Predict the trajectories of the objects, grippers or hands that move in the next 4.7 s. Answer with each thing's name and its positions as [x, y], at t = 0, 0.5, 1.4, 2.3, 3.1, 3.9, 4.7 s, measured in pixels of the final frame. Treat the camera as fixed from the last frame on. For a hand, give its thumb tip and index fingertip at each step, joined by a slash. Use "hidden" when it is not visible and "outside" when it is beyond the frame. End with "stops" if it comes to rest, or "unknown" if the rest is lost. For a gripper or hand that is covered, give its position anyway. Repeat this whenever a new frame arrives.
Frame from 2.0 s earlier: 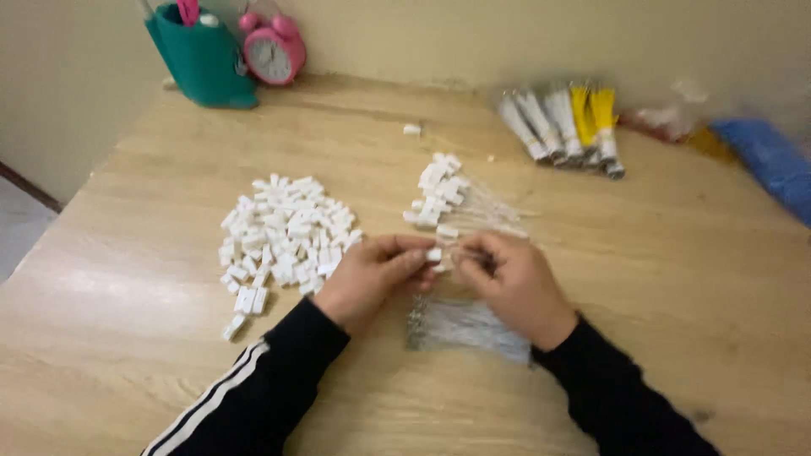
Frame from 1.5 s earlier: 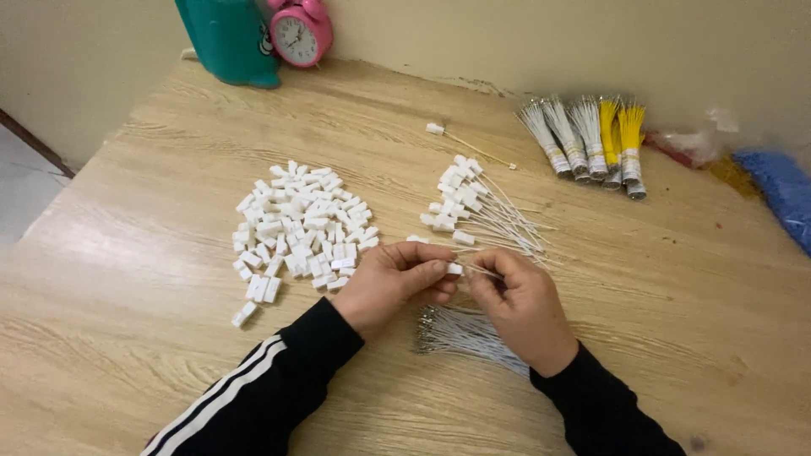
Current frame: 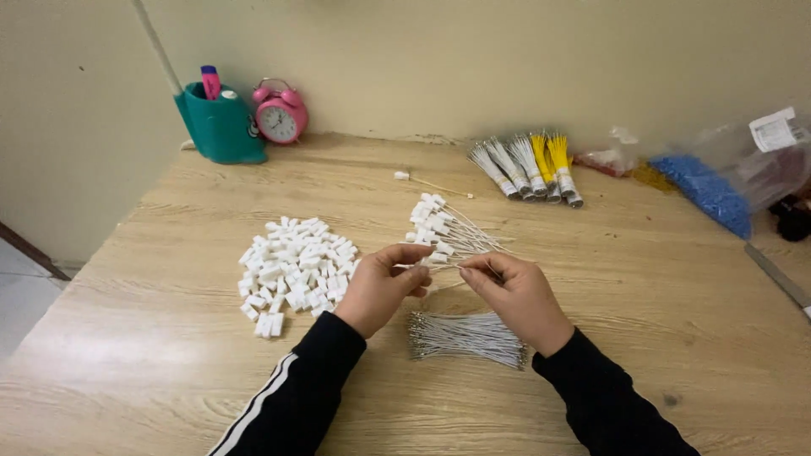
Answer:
white plastic connector: hidden [423, 275] [426, 279] [427, 283] [432, 284] stops
thin white wire: [454, 266] [464, 275] [463, 280] [464, 281] [467, 285] stops
left hand: [426, 272]/[432, 251] [429, 285]/[429, 265] [432, 291]/[434, 272] [431, 292]/[432, 273] [438, 296]/[435, 278] [440, 295]/[439, 278] [361, 311]/[355, 290]
right hand: [464, 271]/[458, 264] [456, 277]/[454, 273] [458, 283]/[454, 279] [454, 285]/[451, 280] [450, 287]/[448, 283] [452, 287]/[448, 284] [467, 263]/[459, 253]

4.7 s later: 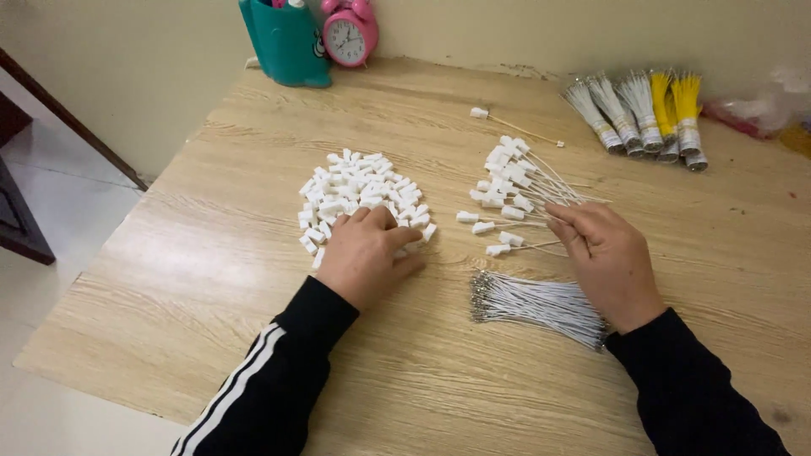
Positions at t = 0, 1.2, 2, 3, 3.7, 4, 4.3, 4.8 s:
white plastic connector: hidden [491, 222] [495, 238] [500, 245] [508, 228] stops
thin white wire: hidden [540, 231] [541, 246] [539, 251] [551, 235] [564, 243] stops
left hand: [422, 260]/[417, 237] [499, 236]/[508, 210] [496, 249]/[509, 226] [505, 252]/[509, 236] [430, 211]/[439, 197] [436, 221]/[437, 207] [431, 218]/[431, 213] [487, 298]/[488, 299]
right hand: [553, 223]/[543, 210] [544, 235]/[537, 235] [534, 244]/[532, 247] [525, 249]/[521, 250] [531, 236]/[531, 230] [512, 291]/[522, 281] [508, 297]/[521, 295] [515, 298]/[529, 289]

